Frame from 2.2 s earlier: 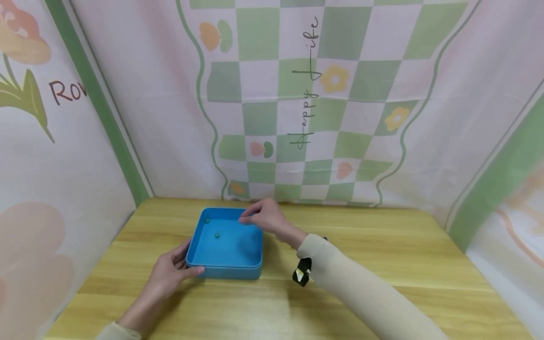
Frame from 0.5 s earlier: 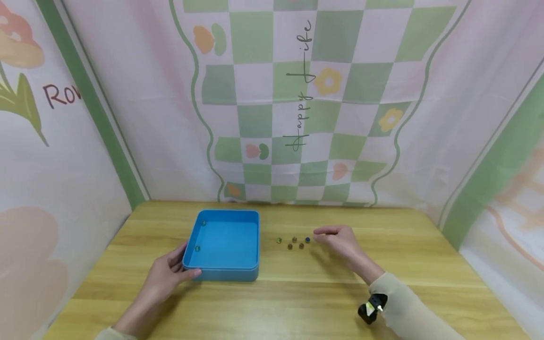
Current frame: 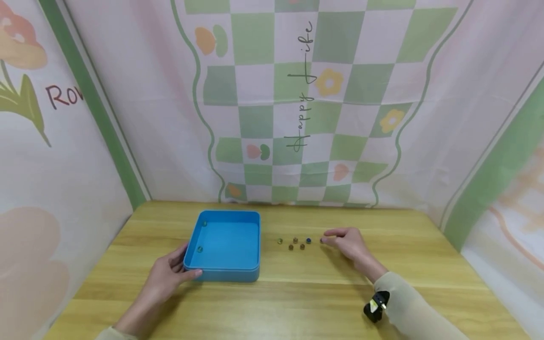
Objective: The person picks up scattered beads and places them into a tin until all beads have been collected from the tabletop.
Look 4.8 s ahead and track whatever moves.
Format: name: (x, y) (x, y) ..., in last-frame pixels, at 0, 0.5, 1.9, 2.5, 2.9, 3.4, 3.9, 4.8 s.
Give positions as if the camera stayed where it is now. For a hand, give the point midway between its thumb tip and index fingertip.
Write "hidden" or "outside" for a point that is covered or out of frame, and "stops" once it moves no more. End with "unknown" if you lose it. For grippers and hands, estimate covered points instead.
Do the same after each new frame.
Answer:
blue glass bead: (322, 241) (323, 240) (322, 241) (322, 240) (322, 238) (318, 235) (311, 232) (292, 222)
right hand: (335, 237) (334, 238) (333, 241) (333, 241) (333, 239) (328, 236) (321, 233) (303, 222)

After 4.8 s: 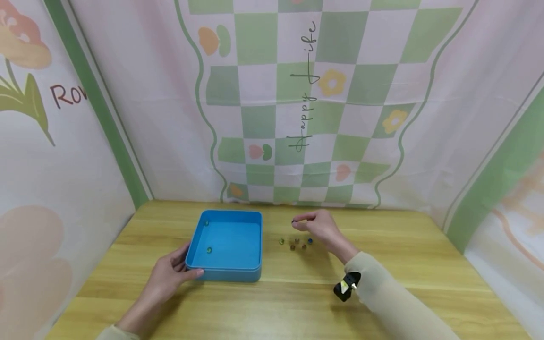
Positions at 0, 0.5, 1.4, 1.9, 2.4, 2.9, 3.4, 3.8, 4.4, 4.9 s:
blue glass bead: (294, 222) (283, 222) (264, 219) (253, 217) (243, 217) (234, 219) (227, 222) (224, 222) (222, 224) (216, 246)
right hand: (305, 223) (295, 221) (275, 220) (264, 218) (253, 220) (244, 221) (238, 223) (235, 225) (234, 226) (241, 221)

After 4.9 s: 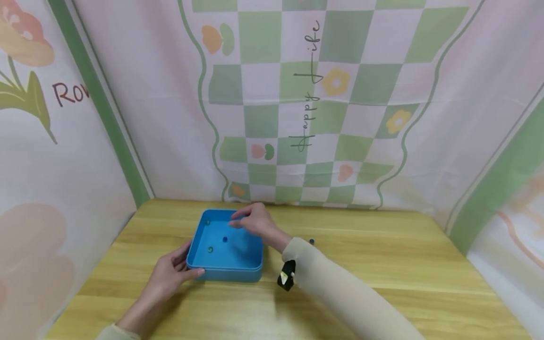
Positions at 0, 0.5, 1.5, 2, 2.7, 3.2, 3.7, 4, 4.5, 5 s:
right hand: (242, 221) (265, 227) (313, 237) (322, 240) (325, 242) (323, 242) (323, 243) (324, 243) stops

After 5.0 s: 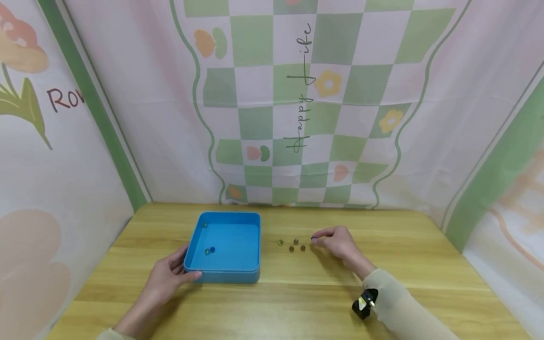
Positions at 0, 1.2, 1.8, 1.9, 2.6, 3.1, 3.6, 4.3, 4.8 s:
blue glass bead: (314, 238) (293, 222) (281, 219) (279, 219) (264, 218) (256, 216) (248, 218) (237, 220) (232, 220)
right hand: (324, 240) (304, 223) (292, 220) (290, 220) (275, 218) (267, 219) (258, 219) (247, 222) (242, 221)

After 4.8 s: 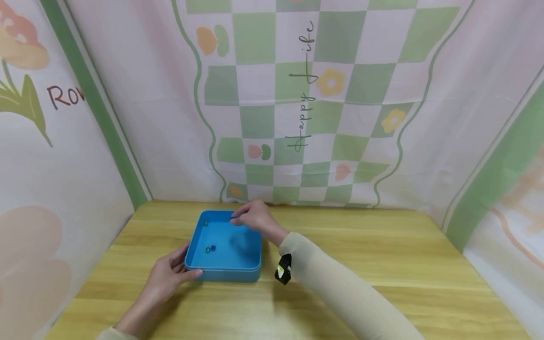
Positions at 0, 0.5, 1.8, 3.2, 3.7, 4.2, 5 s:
blue glass bead: (233, 219) (228, 220) (223, 220) (211, 234) stops
right hand: (243, 220) (239, 220) (235, 220) (268, 228) (292, 232) (309, 236) (315, 245)

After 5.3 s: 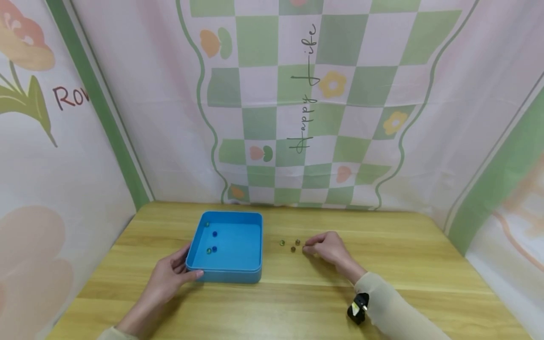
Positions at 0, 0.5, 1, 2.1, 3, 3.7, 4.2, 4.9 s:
amber glass bead: (304, 248) (304, 248) (304, 248) (298, 242) (289, 233) (275, 228) (266, 224) (252, 222)
right hand: (316, 247) (315, 248) (316, 249) (310, 243) (300, 234) (286, 228) (276, 225) (262, 223)

